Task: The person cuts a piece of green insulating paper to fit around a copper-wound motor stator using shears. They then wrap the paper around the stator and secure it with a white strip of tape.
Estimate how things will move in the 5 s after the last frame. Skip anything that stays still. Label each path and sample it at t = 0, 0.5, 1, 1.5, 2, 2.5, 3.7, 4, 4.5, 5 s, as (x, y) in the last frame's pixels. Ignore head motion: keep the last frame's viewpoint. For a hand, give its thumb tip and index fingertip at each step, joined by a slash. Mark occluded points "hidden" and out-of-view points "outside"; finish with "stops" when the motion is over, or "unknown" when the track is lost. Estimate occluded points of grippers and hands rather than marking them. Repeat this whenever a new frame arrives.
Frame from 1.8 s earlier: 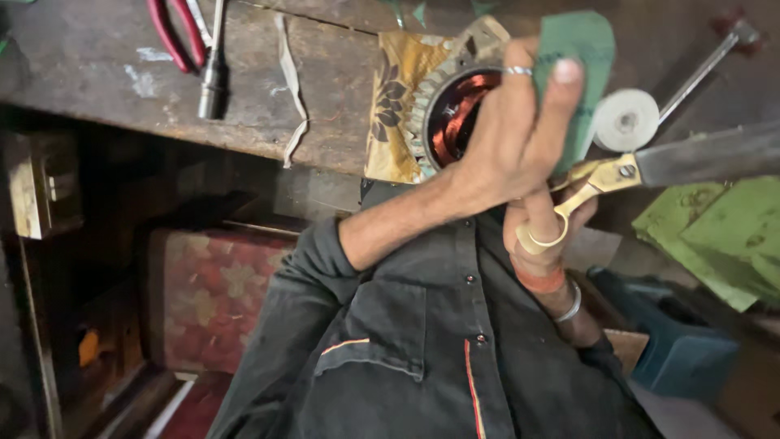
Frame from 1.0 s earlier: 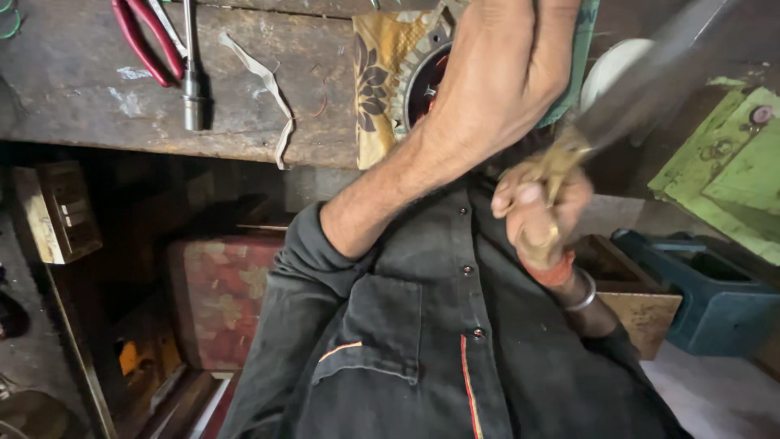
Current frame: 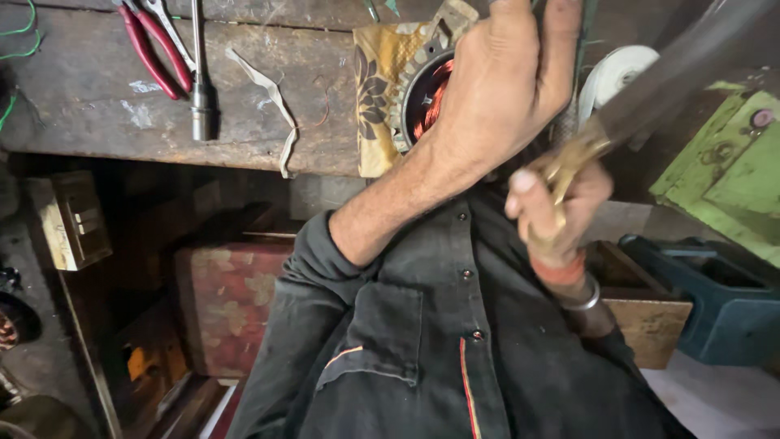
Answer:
brass-handled shears: (603, 132) (558, 147) (558, 150) (558, 154) (553, 154) (568, 150) (658, 103) (633, 128) (618, 187) (613, 194)
green insulating paper strip: (585, 43) (601, 33) (613, 17) (580, 4) (582, 13) (606, 47) (572, 48) (548, 85) (545, 143) (547, 137)
left hand: (570, 6)/(543, 2) outside (595, 8)/outside (605, 14)/outside (606, 32)/outside (600, 36)/outside (580, 36)/(567, 23) (548, 54)/(561, 63) (541, 121)/(584, 137) (542, 120)/(582, 141)
right hand: (525, 174)/(539, 169) (498, 210)/(514, 192) (498, 204)/(510, 188) (493, 200)/(505, 194) (492, 201)/(512, 196) (500, 195)/(522, 196) (560, 147)/(574, 121) (543, 157)/(561, 127) (532, 206)/(544, 195) (526, 208)/(535, 203)

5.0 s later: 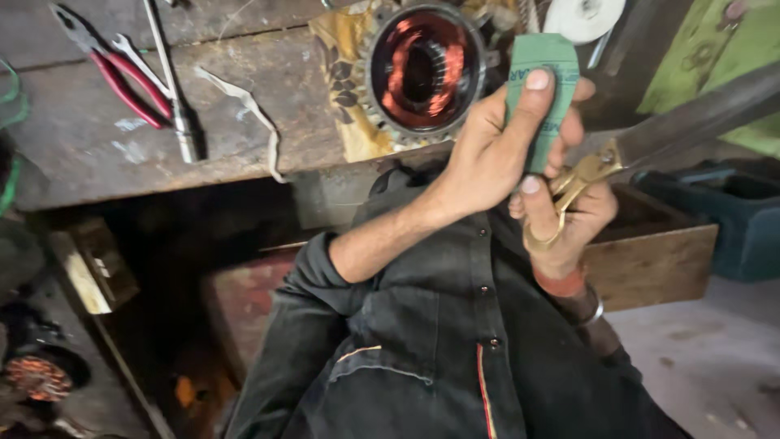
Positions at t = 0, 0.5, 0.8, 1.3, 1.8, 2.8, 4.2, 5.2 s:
brass-handled shears: (624, 150) (650, 92) (591, 102) (680, 47) (687, 56) (588, 125) (567, 126) (560, 131)
green insulating paper strip: (545, 100) (504, 84) (496, 90) (544, 112) (544, 113) (580, 71) (553, 52) (553, 51)
left hand: (537, 82)/(584, 98) (478, 62)/(537, 51) (479, 71)/(514, 72) (533, 111)/(548, 92) (538, 118)/(534, 99) (567, 83)/(553, 67) (542, 65)/(521, 46) (541, 65)/(527, 48)
right hand: (532, 179)/(541, 172) (562, 154)/(570, 155) (544, 158)/(550, 163) (581, 115)/(591, 118) (577, 113)/(588, 116) (511, 202)/(531, 175) (501, 207)/(515, 172) (500, 191)/(526, 182)

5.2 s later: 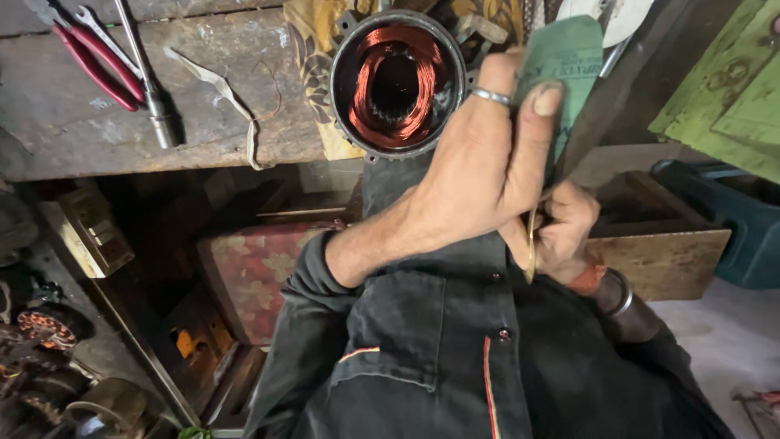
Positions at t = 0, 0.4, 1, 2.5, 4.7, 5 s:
brass-handled shears: (567, 152) (574, 148) (582, 145) (579, 128) hidden (488, 105)
green insulating paper strip: (563, 88) (570, 100) (574, 116) (532, 140) (488, 101) (491, 100)
left hand: (548, 104)/(534, 79) (557, 114)/(546, 84) (559, 125)/(552, 92) (532, 127)/(527, 100) (477, 147)/(486, 122) (478, 138)/(480, 124)
right hand: (496, 213)/(525, 202) (503, 207)/(531, 196) (511, 205)/(535, 192) (565, 186)/(584, 173) (545, 104)/(545, 90) (553, 103)/(556, 99)

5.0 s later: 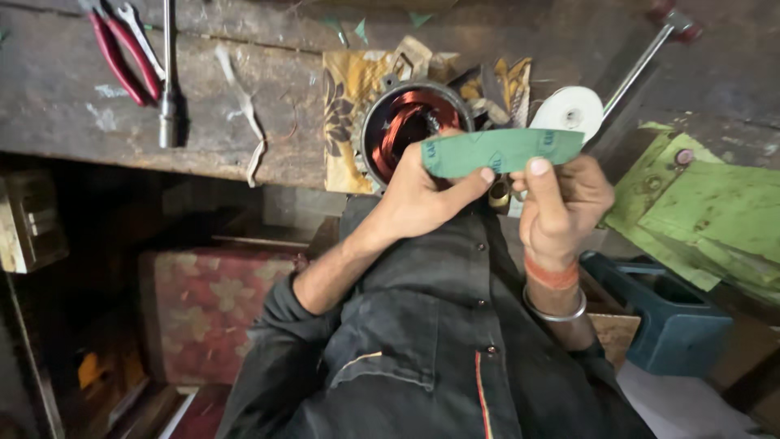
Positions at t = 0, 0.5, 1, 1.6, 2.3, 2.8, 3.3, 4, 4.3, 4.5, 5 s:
brass-handled shears: (502, 152) (502, 158) (521, 172) (497, 194) (495, 187) (494, 185) (503, 165) (445, 136) stops
green insulating paper strip: (502, 151) (492, 130) (504, 128) (510, 123) (509, 134) (507, 130) (401, 110) (445, 238) (392, 229) (308, 140) (356, 149)
green insulating paper strip: hidden hidden hidden hidden hidden hidden (405, 179) (456, 194) (510, 173) (505, 129) (473, 164)
copper-wound motor stator: (414, 132) (414, 132) (414, 132) (414, 132) (414, 132) (414, 132) (414, 132) (414, 132) (414, 132) (414, 132) (431, 155)
left hand: (491, 176)/(494, 166) (479, 158)/(476, 142) (488, 158)/(482, 139) (488, 155)/(484, 125) (487, 161)/(483, 129) (484, 150)/(478, 124) (396, 132)/(401, 129) (465, 229)/(436, 224) (402, 199)/(384, 193) (347, 139)/(337, 137) (388, 154)/(384, 132)
right hand: (545, 163)/(547, 161) (499, 195)/(508, 181) (508, 210)/(524, 216) (463, 259)/(475, 253) (452, 230)/(479, 246) (453, 234)/(472, 240) (482, 208)/(506, 218) (463, 234)/(450, 183) (513, 167)/(511, 152) (511, 141)/(522, 137) (477, 142)/(480, 124)

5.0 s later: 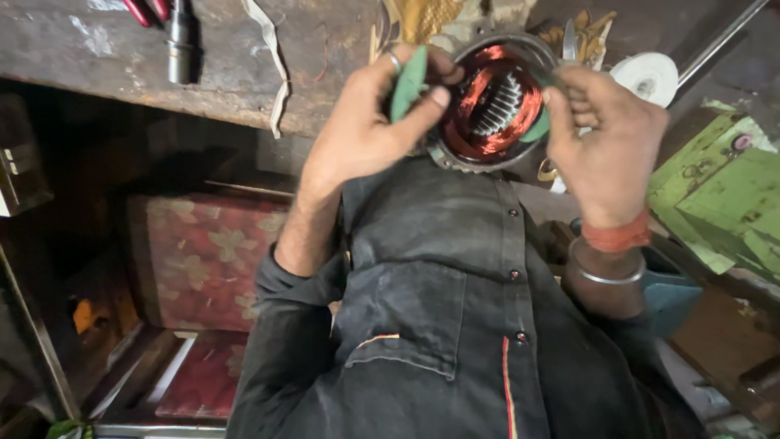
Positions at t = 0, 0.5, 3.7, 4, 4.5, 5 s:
green insulating paper strip: (409, 83) (467, 56) (550, 10) (544, 31) hidden hidden
green insulating paper strip: (540, 116) (533, 127) (522, 101) (501, 115) (484, 118) (481, 112)
copper-wound motor stator: (495, 100) (495, 111) (494, 105) (484, 119) (466, 125) (459, 118)
left hand: (447, 93)/(446, 65) (478, 75)/(482, 18) (564, 60)/(546, 36) (547, 80)/(546, 23) unknown
right hand: (550, 90)/(559, 67) (547, 88)/(543, 68) (549, 103)/(532, 124) (538, 112)/(521, 149) (514, 115)/(497, 154) (516, 105)/(532, 106)

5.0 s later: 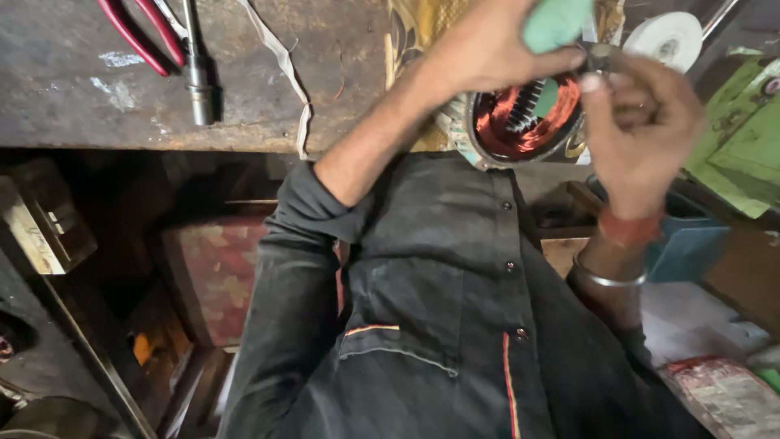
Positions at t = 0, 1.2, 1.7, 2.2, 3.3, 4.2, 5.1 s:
green insulating paper strip: hidden (490, 39) (495, 71) (501, 112) (497, 118) (507, 107) (496, 112)
green insulating paper strip: (547, 98) (547, 69) (561, 80) stops
copper-wound motor stator: (526, 107) (522, 111) (528, 76) (528, 76) (528, 76) (554, 53) (535, 60)
right hand: (588, 85)/(603, 84) (574, 66)/(576, 62) (599, 74)/(611, 59) (507, 166)/(537, 141) (522, 143)/(524, 130) (526, 149)/(517, 115) (527, 156)/(529, 146)

